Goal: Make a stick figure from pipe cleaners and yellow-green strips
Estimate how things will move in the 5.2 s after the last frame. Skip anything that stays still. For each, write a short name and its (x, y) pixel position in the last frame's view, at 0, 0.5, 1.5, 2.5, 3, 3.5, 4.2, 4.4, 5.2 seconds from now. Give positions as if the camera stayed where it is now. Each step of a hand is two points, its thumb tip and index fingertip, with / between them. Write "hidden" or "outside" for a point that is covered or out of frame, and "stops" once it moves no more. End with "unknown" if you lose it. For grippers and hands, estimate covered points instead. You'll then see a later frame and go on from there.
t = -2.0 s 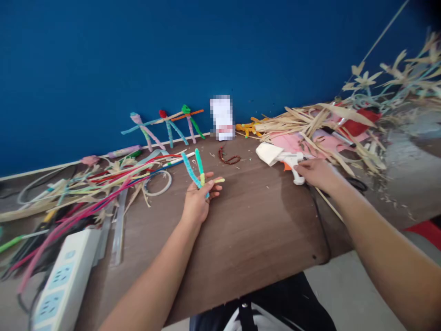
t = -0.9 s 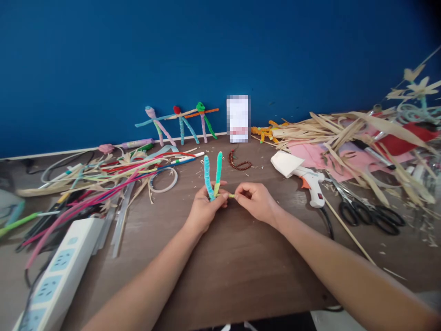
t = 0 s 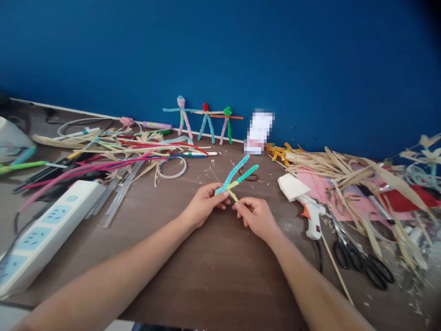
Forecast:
blue and green pipe cleaner stick figure: (229, 185) (225, 185) (240, 193) (226, 198) (227, 200) (221, 195) (237, 181) (257, 179) (249, 178)
left hand: (230, 193)/(232, 192) (224, 188)/(220, 188) (226, 192)/(235, 187) (227, 188)/(235, 192) (229, 190)/(240, 192) (216, 187)/(227, 185) (242, 216)/(243, 196) (219, 179)/(227, 179) (152, 135)/(154, 138)
right hand: (236, 203)/(234, 211) (227, 214)/(224, 212) (244, 195)/(243, 197) (231, 201)/(230, 208) (223, 205)/(226, 214) (218, 215)/(218, 215) (233, 205)/(229, 209) (243, 197)/(239, 199) (239, 196)/(236, 197)

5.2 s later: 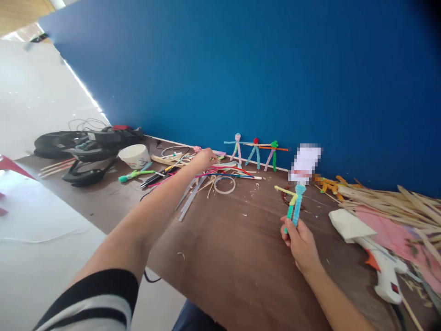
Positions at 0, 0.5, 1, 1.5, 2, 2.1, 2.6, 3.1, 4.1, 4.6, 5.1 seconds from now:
blue and green pipe cleaner stick figure: (296, 204) (294, 204) (318, 208) (294, 211) (281, 222) (274, 220) (275, 230) (273, 230) (276, 235) stops
long yellow-green pipe cleaner: hidden (176, 122) (274, 188) (298, 200) (324, 216) (342, 212) (351, 217) (357, 212) (410, 230) (405, 297) (352, 306)
left hand: (217, 160)/(217, 162) (158, 81)/(163, 85) (298, 222)/(303, 192) (297, 203)/(300, 214) (286, 215)/(290, 217) (281, 212)/(287, 214) (284, 220)/(284, 229) (285, 223)/(284, 228) (289, 225)/(286, 228) (287, 223)/(284, 230) (289, 223)/(285, 232)
right hand: (286, 219)/(281, 221) (285, 219)/(280, 221) (303, 226)/(293, 222) (316, 218)/(301, 211) (312, 213)/(304, 214) (322, 211)/(312, 210) (324, 212)/(314, 209) (295, 221)/(295, 216) (293, 224)/(289, 227) (288, 228)/(287, 230) (288, 230)/(286, 231)

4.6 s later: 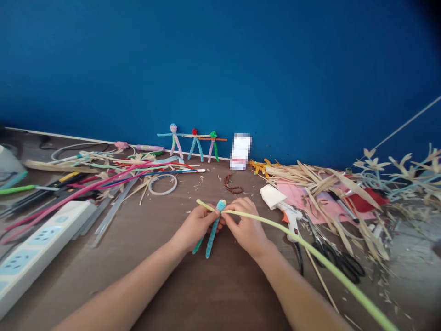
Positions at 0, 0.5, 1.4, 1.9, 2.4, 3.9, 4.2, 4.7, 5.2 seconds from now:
blue and green pipe cleaner stick figure: (215, 223) (215, 224) (207, 211) (208, 210) (209, 220) (217, 222) stops
long yellow-green pipe cleaner: (296, 238) (269, 260) (233, 260) (234, 259) (255, 253) (259, 253) (261, 257) (266, 263) (266, 265)
left hand: (224, 209)/(223, 216) (224, 209)/(223, 218) (212, 199)/(213, 202) (211, 198)/(209, 208) (217, 208)/(215, 210) (223, 209)/(221, 213) (226, 213)/(221, 215) (222, 216)/(222, 213) (227, 219)/(223, 219)
right hand: (225, 213)/(225, 215) (225, 215)/(224, 216) (225, 218)/(222, 212) (211, 225)/(212, 231) (227, 208)/(227, 214) (227, 214)/(228, 216) (227, 214)/(225, 214) stops

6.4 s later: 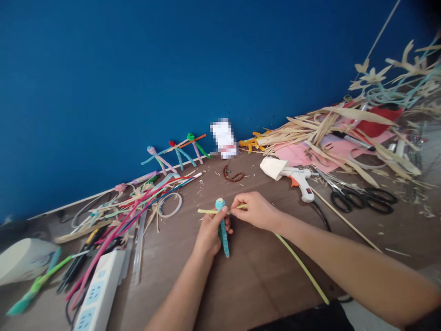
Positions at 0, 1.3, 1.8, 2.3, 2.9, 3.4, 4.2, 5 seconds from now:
long yellow-green pipe cleaner: (284, 243) (286, 246) (287, 246) (289, 246) (291, 248) (292, 248) (282, 245) (281, 244)
left hand: (228, 208)/(228, 218) (229, 209)/(231, 208) (230, 210)/(229, 210) (231, 210)/(231, 216) (230, 211)/(230, 216) (230, 211)/(229, 214) (228, 207)/(232, 214) (225, 208)/(227, 210)
right hand: (234, 211)/(234, 213) (235, 200)/(236, 204) (234, 206)/(233, 209) (234, 209)/(233, 212) (235, 210)/(232, 210) (234, 207)/(233, 209) (235, 204)/(234, 207) (235, 201)/(237, 204)

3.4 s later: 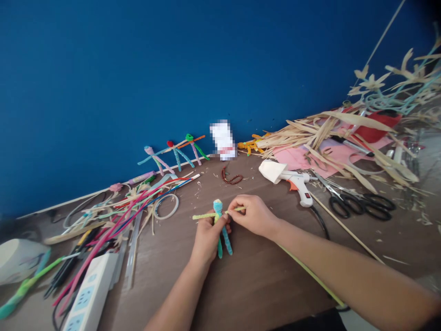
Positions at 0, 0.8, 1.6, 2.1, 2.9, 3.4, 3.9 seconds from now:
long yellow-green pipe cleaner: (290, 255) (280, 251) (279, 250) (276, 250) (282, 250) (279, 234) (281, 228)
right hand: (232, 210)/(231, 213) (233, 207)/(232, 210) (233, 204)/(235, 208) (230, 212)/(234, 213) (231, 207)/(235, 210) (300, 192)/(310, 192) unknown

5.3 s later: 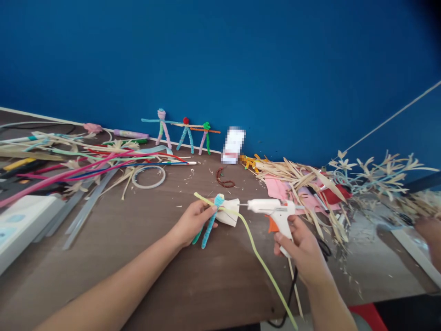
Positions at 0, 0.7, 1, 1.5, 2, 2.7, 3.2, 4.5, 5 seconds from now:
long yellow-green pipe cleaner: (255, 250) (249, 256) (249, 257) (249, 256) (246, 254) (246, 254) (246, 256) (252, 263) (258, 256)
white hot glue gun: (275, 212) (257, 215) (262, 214) (260, 219) (248, 210) (269, 206) (260, 210) (308, 237) (288, 210)
flattened white paper cup: (229, 212) (229, 212) (229, 212) (229, 212) (227, 208) (239, 200) (285, 213) (289, 210) (278, 194)
right hand: (276, 231)/(279, 221) (259, 236)/(261, 223) (262, 233)/(267, 222) (262, 229)/(265, 225) (249, 211)/(251, 215) (272, 212)/(274, 213) (263, 221)/(265, 221) (305, 240)/(304, 245) (288, 208)/(285, 209)

